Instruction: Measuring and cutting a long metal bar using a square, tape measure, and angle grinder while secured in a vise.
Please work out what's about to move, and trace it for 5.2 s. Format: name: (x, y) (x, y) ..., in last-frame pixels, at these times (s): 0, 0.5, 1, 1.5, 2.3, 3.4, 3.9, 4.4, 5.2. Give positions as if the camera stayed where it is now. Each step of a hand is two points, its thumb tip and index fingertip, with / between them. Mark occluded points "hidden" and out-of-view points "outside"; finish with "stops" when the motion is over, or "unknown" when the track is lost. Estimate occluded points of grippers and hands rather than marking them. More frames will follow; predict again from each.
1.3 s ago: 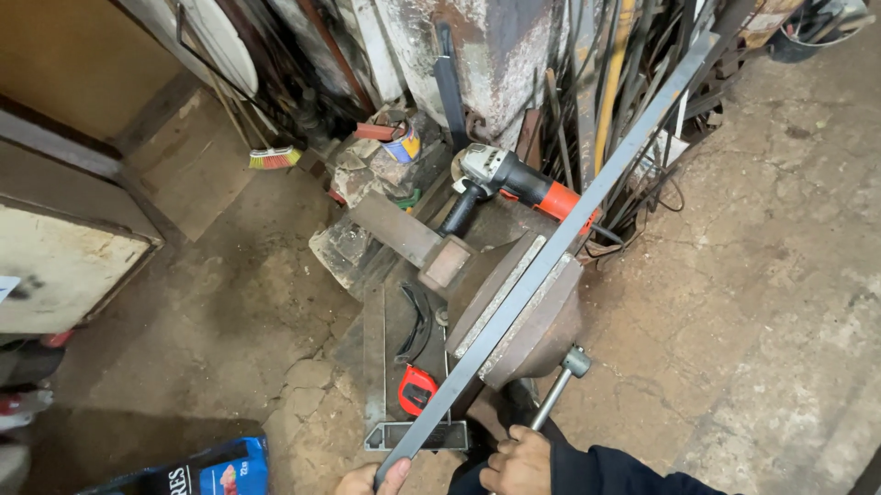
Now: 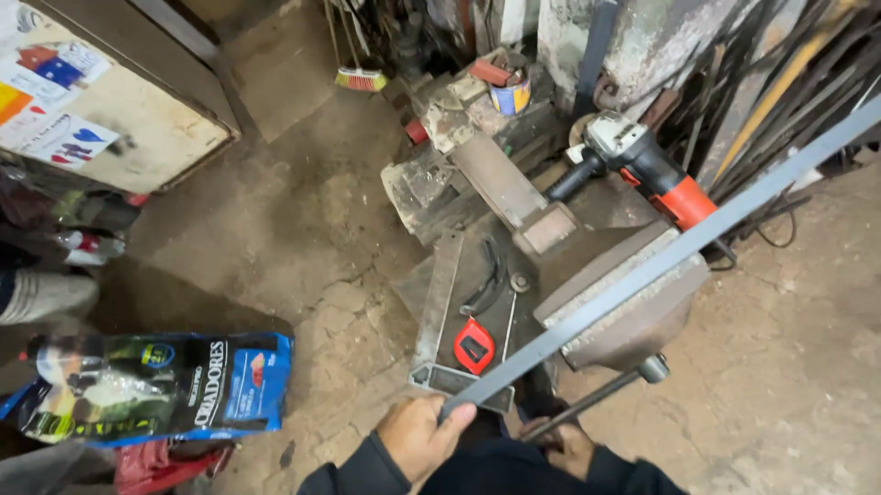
metal try square: (435, 313) (435, 313) (434, 317) (303, 243) (791, 360) (880, 275) (787, 295) (789, 232) (817, 129)
thin metal scriber: (509, 325) (509, 325) (526, 386) (581, 462) (706, 403) (820, 395) (875, 390) outside (873, 239)
left hand: (469, 410)/(443, 435) (405, 361)/(388, 361) (408, 379)/(410, 378) (257, 336)/(257, 324) (780, 488)/(778, 458) outside/(825, 376) outside/(864, 346) outside outside
right hand: (550, 460)/(525, 434) (518, 382)/(532, 376) (519, 399)/(532, 397) outside (814, 488)/(783, 477) outside outside outside outside

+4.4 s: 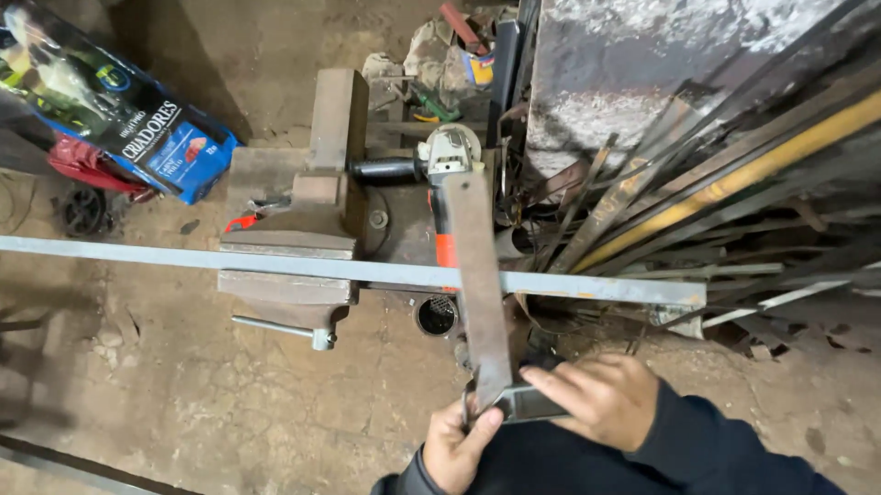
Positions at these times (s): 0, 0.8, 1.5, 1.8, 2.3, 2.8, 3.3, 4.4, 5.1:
metal try square: (483, 305) (553, 239) (542, 216) (541, 212) (547, 212) (541, 213) stops
thin metal scriber: (467, 410) (500, 345) (413, 380) (362, 401) (363, 387) (380, 377) (408, 384) (383, 424) (426, 359)
left hand: (495, 416)/(504, 400) (535, 356)/(548, 358) (411, 355)/(429, 412) (306, 397)/(371, 432) (289, 395)/(363, 407) (302, 385)/(373, 392) (372, 355)/(417, 390) (407, 410)/(398, 414) (357, 424)/(432, 396)
right hand: (558, 428)/(528, 368) (565, 370)/(546, 272) (559, 346)/(513, 281) (564, 351)/(513, 287) (566, 353)/(513, 287) (561, 349)/(506, 292) stops

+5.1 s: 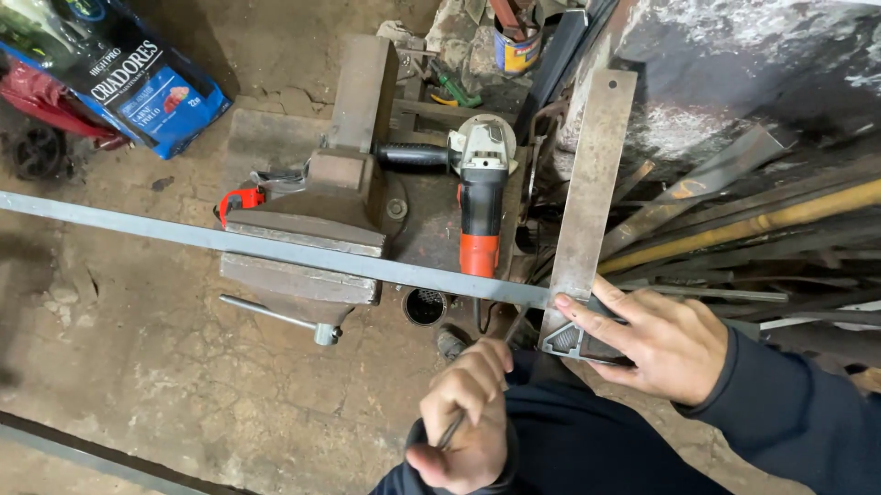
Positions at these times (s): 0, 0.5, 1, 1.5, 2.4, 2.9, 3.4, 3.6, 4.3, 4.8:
metal try square: (584, 220) (584, 225) (584, 227) (582, 220) (542, 212) (542, 212) (537, 213) (538, 209) (543, 209) (506, 213)
thin metal scriber: (479, 381) (498, 377) (503, 387) (450, 425) (427, 406) (430, 379) (428, 374) (435, 354) (445, 378) (395, 407)
left hand: (400, 449)/(475, 417) (435, 434)/(499, 399) (472, 393)/(504, 409) (462, 394)/(481, 423) (421, 390)/(438, 418) (389, 411)/(413, 433) (396, 384)/(434, 402) (397, 363)/(439, 383) (442, 365)/(463, 390) (394, 378)/(414, 411)
right hand: (600, 367)/(550, 300) (603, 370)/(551, 302) (602, 371)/(552, 301) (592, 357)/(552, 299) (559, 357)/(509, 283) (555, 353)/(507, 283) (557, 357)/(504, 285) (556, 357)/(509, 286) (559, 351)/(513, 285) (525, 350)/(478, 281)

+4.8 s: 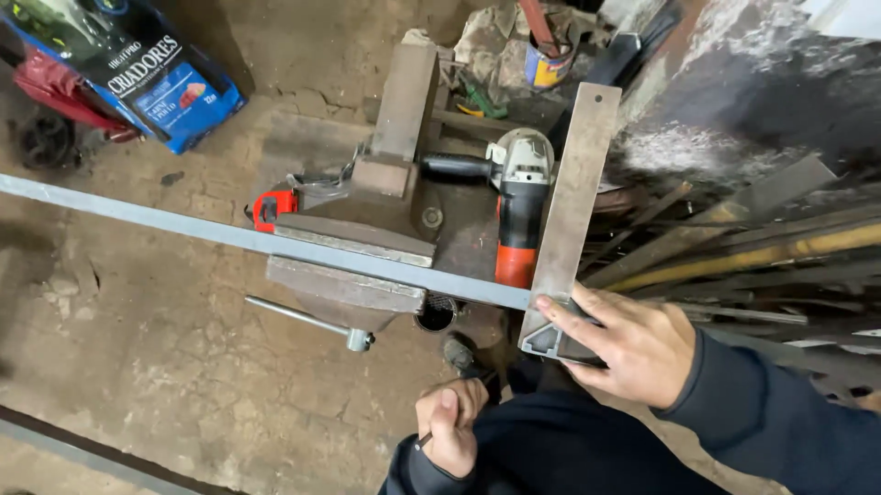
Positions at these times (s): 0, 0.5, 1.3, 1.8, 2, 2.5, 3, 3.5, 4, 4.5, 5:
metal try square: (566, 231) (552, 230) (552, 226) (541, 221) (550, 195) (595, 245) outside (196, 278) (261, 192) stops
thin metal scriber: (443, 419) (431, 421) (456, 359) (456, 369) (428, 387) (493, 428) outside (237, 329) (188, 281) (200, 233) (213, 226)
long flat metal bar: (278, 245) (278, 245) (278, 245) (278, 245) (278, 245) (278, 245) (278, 245) (278, 245) (278, 245) (331, 261) (340, 263)
steel vise handle: (303, 318) (303, 318) (303, 318) (303, 318) (303, 318) (303, 318) (303, 318) (303, 318) (303, 318) (319, 329) (423, 399)
left hand: (445, 390)/(460, 424) (435, 391)/(449, 421) (424, 359)/(459, 380) (456, 363)/(471, 387) (443, 376)/(456, 398) (535, 418)/(524, 385) (237, 490)/(249, 490) (233, 285)/(241, 286) (244, 260)/(224, 262) (229, 248)/(261, 236) (239, 248)/(273, 240)
right hand: (575, 367)/(534, 297) (565, 366)/(523, 298) (564, 365)/(523, 297) (571, 342)/(525, 280) (575, 302)/(539, 245) (592, 371)/(577, 333) (468, 452)/(454, 430) (344, 412)/(338, 414) (407, 387)/(416, 372) (314, 337)/(323, 329) (444, 402)/(466, 408)

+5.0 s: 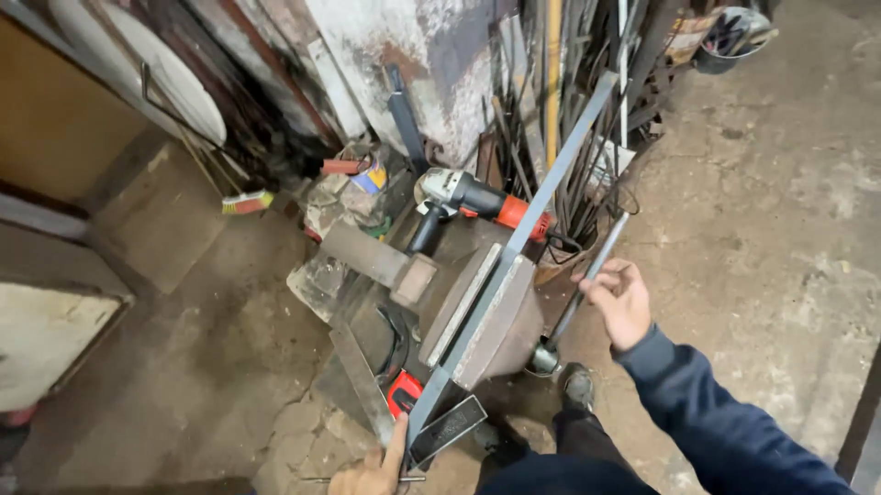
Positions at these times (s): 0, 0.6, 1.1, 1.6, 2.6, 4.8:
metal try square: (368, 391) (368, 391) (368, 391) (368, 391) (368, 391) (582, 467)
long flat metal bar: (443, 374) (440, 365) (446, 363) (447, 363) (432, 389) (443, 343)
steel vise handle: (586, 285) (554, 365) (546, 349) (511, 427) (525, 387) (546, 357)
left hand: (391, 468)/(402, 418) (394, 479)/(384, 422) (396, 480)/(379, 426) (397, 477)/(382, 436) (400, 489)/(378, 455) outside
right hand: (592, 287)/(600, 274) (541, 408)/(543, 386) (551, 362)/(552, 325) (525, 464)/(497, 452) (517, 426)/(532, 392) (697, 449)/(629, 419)

